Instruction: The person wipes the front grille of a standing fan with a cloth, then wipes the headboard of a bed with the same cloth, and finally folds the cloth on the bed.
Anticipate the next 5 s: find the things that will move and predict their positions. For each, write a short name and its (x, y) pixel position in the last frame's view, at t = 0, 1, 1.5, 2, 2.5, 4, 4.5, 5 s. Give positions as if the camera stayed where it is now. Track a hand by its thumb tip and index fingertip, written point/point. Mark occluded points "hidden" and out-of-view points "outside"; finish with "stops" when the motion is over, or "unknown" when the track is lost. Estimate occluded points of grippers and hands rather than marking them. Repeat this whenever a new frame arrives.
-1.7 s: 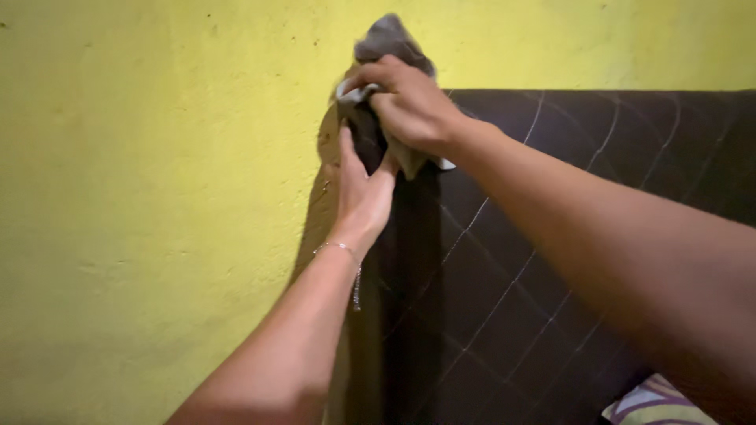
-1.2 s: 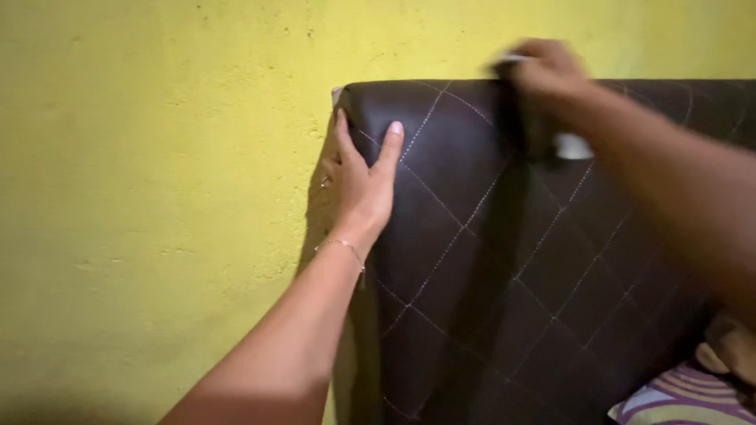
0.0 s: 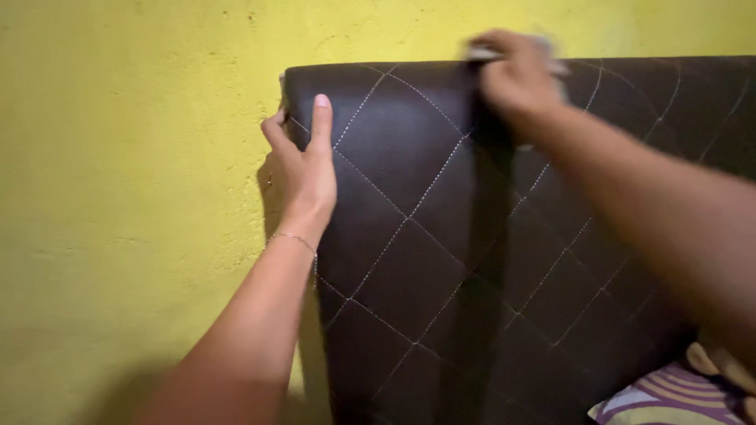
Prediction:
grey cloth: (529, 65) (538, 64) (418, 79) (543, 54) (582, 87) (516, 153) (521, 135) (442, 95)
left hand: (323, 102)/(291, 117) (321, 108)/(290, 115) (324, 108)/(291, 117) (325, 109)/(292, 119) (317, 114)/(287, 123) (331, 109)/(301, 117) (338, 99)/(308, 107) (332, 99)/(303, 106)
right hand: (504, 77)/(472, 51) (555, 106)/(540, 69) (444, 133)/(406, 90) (552, 96)/(546, 57) (574, 69)/(567, 48) (496, 205)/(499, 183) (474, 156)/(473, 163) (442, 156)/(452, 153)

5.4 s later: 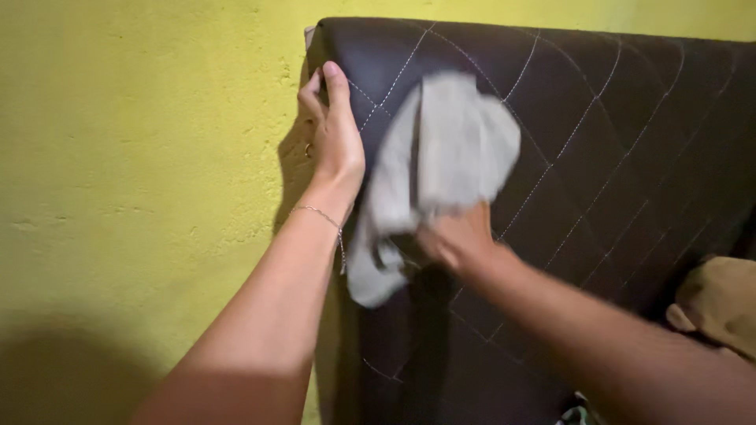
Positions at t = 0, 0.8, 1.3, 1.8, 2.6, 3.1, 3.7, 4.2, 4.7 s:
grey cloth: (439, 165) (398, 83) (504, 78) (604, 83) (495, 164) (499, 116) (457, 104) (555, 132) (598, 138)
left hand: (328, 73)/(321, 79) (385, 83)/(337, 84) (377, 68)/(336, 81) (374, 52)/(335, 78) (372, 59)/(332, 82) (370, 59)/(339, 76) (378, 56)/(336, 67) (391, 52)/(337, 63) (390, 61)/(322, 72)
right hand: (413, 211)/(428, 191) (425, 38)/(430, 50) (526, 49)/(520, 43) (592, 94)/(596, 93) (482, 194)/(489, 173) (470, 150)/(470, 148) (439, 149)/(448, 157) (547, 130)/(539, 144) (567, 138)/(563, 143)

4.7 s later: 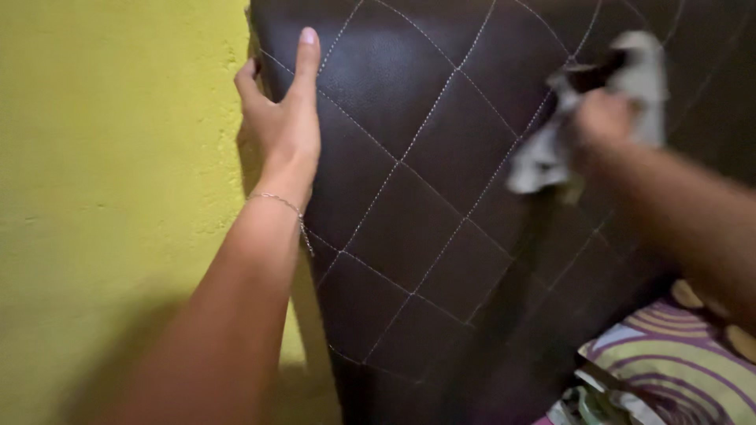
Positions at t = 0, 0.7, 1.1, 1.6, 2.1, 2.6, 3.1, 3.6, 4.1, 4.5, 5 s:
grey cloth: (597, 104) (596, 82) (470, 67) (398, 133) (402, 51) (427, 43) (444, 28) (471, 51) (521, 28) (534, 26) (522, 66)
left hand: (312, 44)/(253, 62) (270, 63)/(222, 83) (266, 87)/(218, 116) (284, 81)/(251, 120) (293, 85)/(255, 125) (296, 65)/(271, 93) (298, 70)/(281, 93) (283, 44)/(261, 65) (267, 40)/(259, 66) (269, 44)/(260, 67) (273, 49)/(262, 59)
right hand: (560, 106)/(557, 111) (544, 103)/(544, 119) (426, 102)/(430, 90) (362, 166)/(364, 129) outside/(368, 3) outside outside/(434, 8) (450, 4)/(459, 22) outside outside (478, 99)/(488, 73)

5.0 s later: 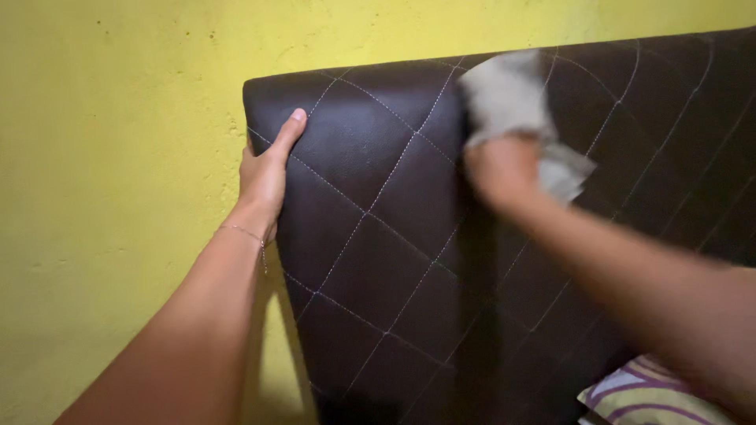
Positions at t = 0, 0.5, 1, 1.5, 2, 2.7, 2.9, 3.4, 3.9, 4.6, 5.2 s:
grey cloth: (520, 118) (524, 125) (469, 149) (438, 230) (465, 319) (466, 309) (505, 285) (515, 266) (500, 305) (392, 248) outside
left hand: (300, 113)/(288, 118) (317, 110)/(274, 126) (329, 153)/(283, 155) (338, 184)/(302, 177) (351, 207)/(310, 191) (354, 218)/(316, 205) (346, 224)/(312, 211) (343, 241)/(315, 232) (340, 247)/(316, 235) (323, 307)/(327, 293) (300, 294)/(319, 292)
right hand: (481, 146)/(489, 123) (478, 150)/(491, 147) (446, 179)/(448, 178) (415, 256)/(417, 230) (446, 364)/(441, 333) (454, 333)/(466, 320) (493, 295)/(509, 295) (494, 285)/(506, 288) (482, 335)/(488, 300) (386, 274)/(391, 261) outside

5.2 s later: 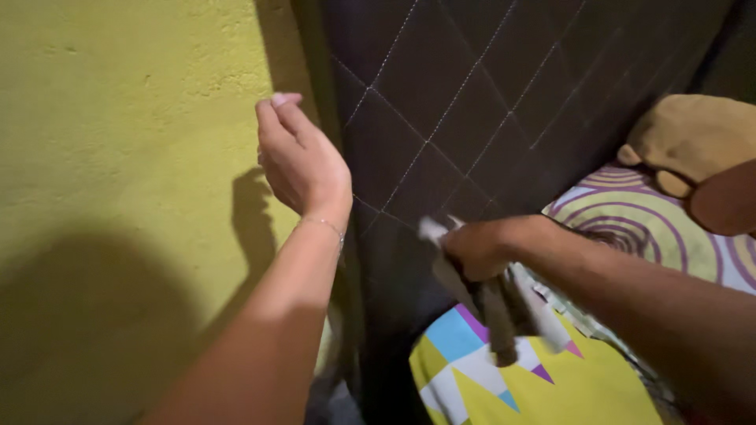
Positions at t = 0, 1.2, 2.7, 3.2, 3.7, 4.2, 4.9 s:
grey cloth: (496, 289) (401, 127) (396, 112) (434, 137) (446, 160) (430, 214) (467, 133)
left hand: (279, 95)/(299, 99) (358, 88)/(306, 53) (351, 113)/(300, 94) (375, 126)/(319, 121) (388, 127)/(330, 123) (393, 129)/(336, 128) (402, 139)/(338, 129)
right hand: (468, 272)/(459, 273) (419, 135)/(435, 81) (421, 98)/(446, 61) (464, 151)/(476, 121) (454, 182)/(470, 160) (440, 229)/(452, 207) (476, 148)/(493, 141)

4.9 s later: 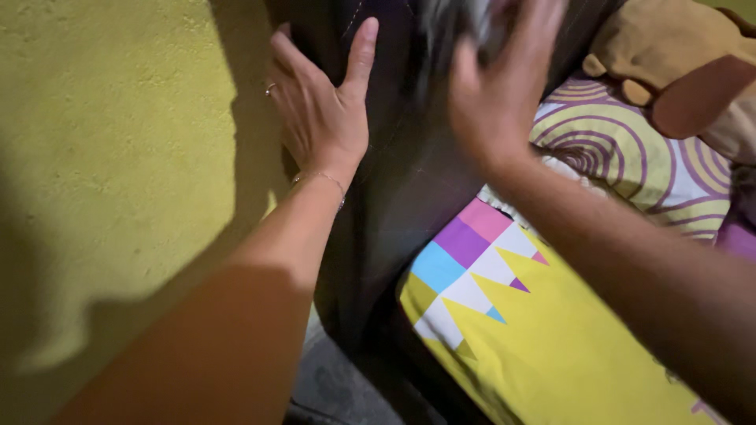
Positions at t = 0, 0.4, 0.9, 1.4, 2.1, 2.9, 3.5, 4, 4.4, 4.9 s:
grey cloth: (451, 26) (416, 111) (419, 1) outside (377, 20) (398, 80) (381, 57) (391, 19) outside outside
left hand: (372, 33)/(284, 26) (370, 34)/(288, 31) outside/(269, 25) outside/(256, 14) outside/(247, 17) outside/(238, 9) outside/(238, 5) outside/(238, 7) outside/(239, 4) outside
right hand: (461, 46)/(484, 34) (418, 136)/(436, 102) (411, 56)/outside outside (387, 85)/(394, 19) (410, 102)/(430, 65) (403, 89)/(411, 42) (412, 47)/(409, 8) outside (421, 11)/outside

